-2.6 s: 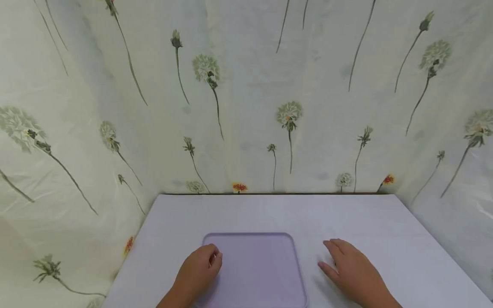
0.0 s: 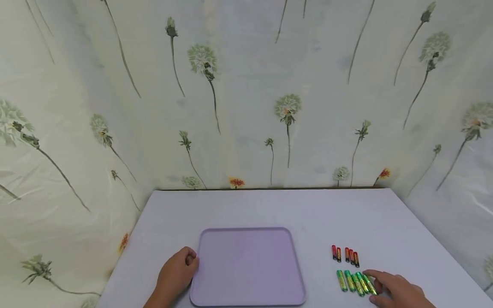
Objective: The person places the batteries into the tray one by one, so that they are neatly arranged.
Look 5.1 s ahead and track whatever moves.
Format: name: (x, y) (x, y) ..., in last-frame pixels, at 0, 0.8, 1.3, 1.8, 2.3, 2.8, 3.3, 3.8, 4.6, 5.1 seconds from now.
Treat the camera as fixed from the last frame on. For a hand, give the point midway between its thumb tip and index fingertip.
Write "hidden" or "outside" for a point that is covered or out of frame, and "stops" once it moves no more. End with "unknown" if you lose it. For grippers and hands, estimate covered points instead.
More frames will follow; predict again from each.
green and yellow battery: (370, 284) (366, 274) (339, 261) (316, 256) (293, 251) (273, 244) (261, 247) (250, 248) (231, 252) (223, 252)
right hand: (369, 282) (366, 274) (341, 259) (319, 255) (297, 250) (278, 244) (267, 245) (257, 247) (240, 251) (231, 253)

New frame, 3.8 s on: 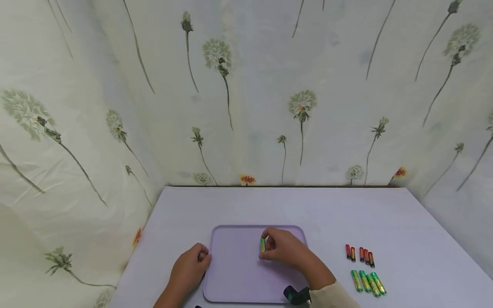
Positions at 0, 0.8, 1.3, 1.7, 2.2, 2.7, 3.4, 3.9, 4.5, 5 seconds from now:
green and yellow battery: (263, 246) (244, 249) (235, 249) (229, 249) (221, 249) (216, 250) (212, 252) stops
right hand: (269, 245) (252, 248) (243, 250) (237, 250) (229, 250) (225, 253) (222, 255) (222, 256) (238, 247) (261, 244)

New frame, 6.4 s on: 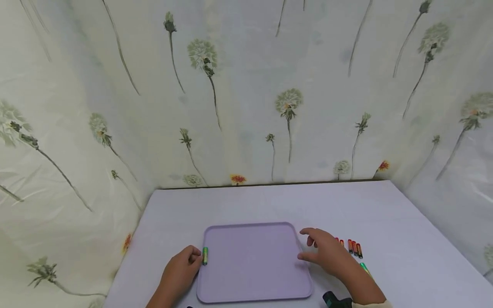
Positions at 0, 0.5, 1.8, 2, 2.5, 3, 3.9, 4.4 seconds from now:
right hand: (305, 242) (326, 244) (363, 264) (363, 267) (366, 270) (366, 269) (367, 267) (366, 261)

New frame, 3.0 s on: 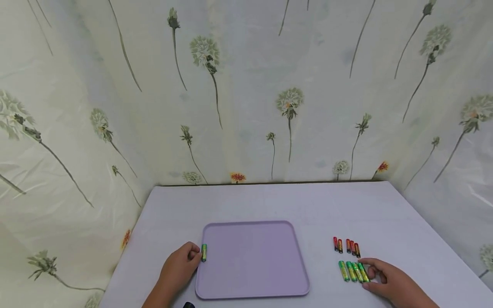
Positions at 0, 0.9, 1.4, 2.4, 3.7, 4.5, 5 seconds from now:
green and yellow battery: (363, 272) (364, 270) (365, 264) (341, 247) (300, 242) (283, 241) (275, 241)
right hand: (363, 268) (364, 267) (364, 260) (343, 244) (304, 241) (288, 239) (281, 240)

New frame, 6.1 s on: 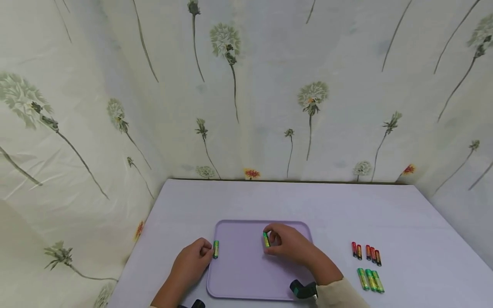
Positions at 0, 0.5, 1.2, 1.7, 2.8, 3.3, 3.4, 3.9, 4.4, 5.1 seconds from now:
green and yellow battery: (267, 240) (253, 241) (243, 242) (233, 244) (225, 245) (221, 245) (221, 245) stops
right hand: (272, 239) (260, 240) (250, 242) (241, 245) (232, 244) (229, 245) (229, 246) (229, 249) stops

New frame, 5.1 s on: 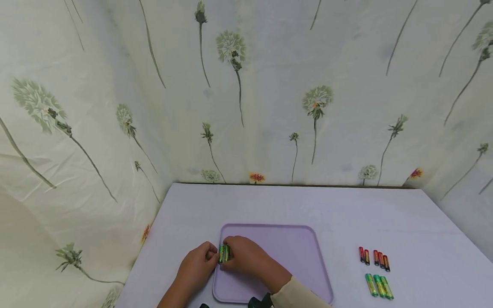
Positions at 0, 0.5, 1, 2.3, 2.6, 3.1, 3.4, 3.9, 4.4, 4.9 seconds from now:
right hand: (234, 254) (235, 251) (235, 252) (266, 243) (282, 240) (316, 240) (332, 244) (365, 256) (388, 277) (386, 284)

